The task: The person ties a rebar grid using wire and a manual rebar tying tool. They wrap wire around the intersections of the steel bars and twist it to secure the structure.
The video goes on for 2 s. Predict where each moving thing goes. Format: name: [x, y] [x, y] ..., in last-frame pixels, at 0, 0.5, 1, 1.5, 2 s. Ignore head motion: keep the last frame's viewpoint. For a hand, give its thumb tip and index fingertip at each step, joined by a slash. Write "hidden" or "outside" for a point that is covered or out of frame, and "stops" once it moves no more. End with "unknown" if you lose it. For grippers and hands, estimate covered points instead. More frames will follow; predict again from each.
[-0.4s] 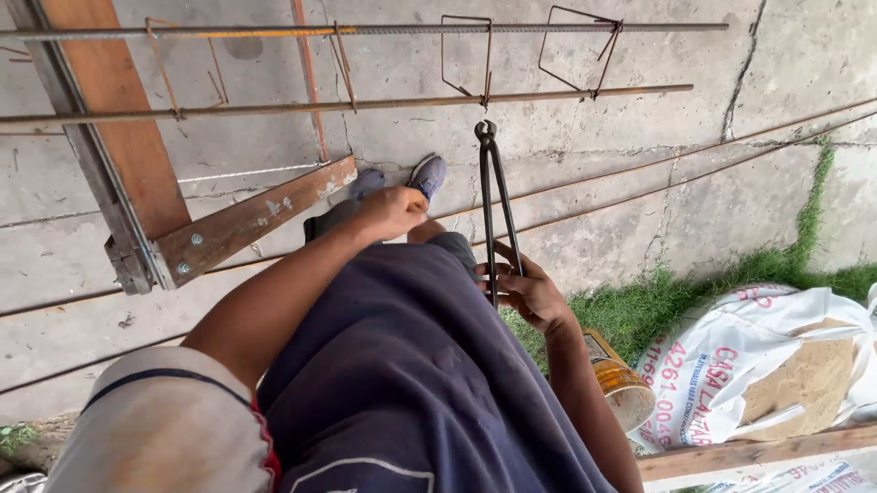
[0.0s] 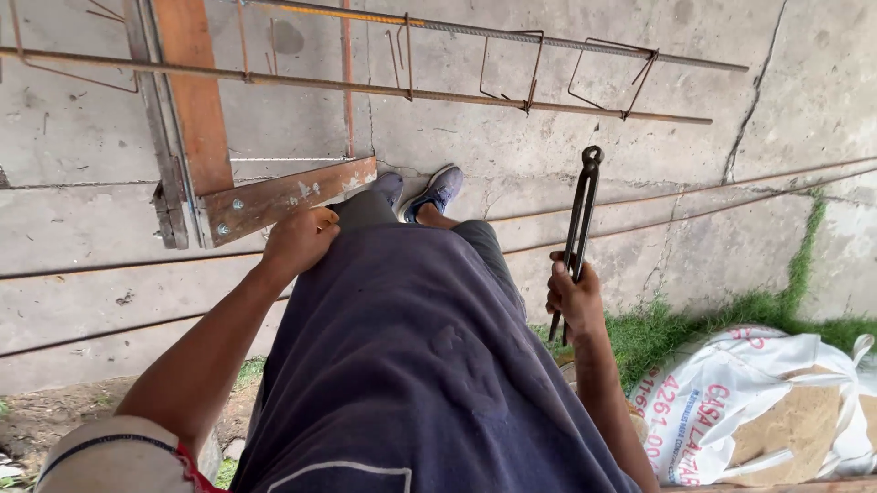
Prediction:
black long-handled tying pincers: [577, 240] [567, 200] [381, 205] [203, 195] [152, 188]
left hand: [337, 229]/[339, 221] [295, 248]/[295, 239] [297, 344]/[296, 336] [221, 348]/[215, 336] [172, 336]/[178, 324]
right hand: [562, 270]/[555, 255] [530, 236]/[534, 242] [413, 244]/[417, 227] [257, 239]/[249, 206] [194, 234]/[176, 184]

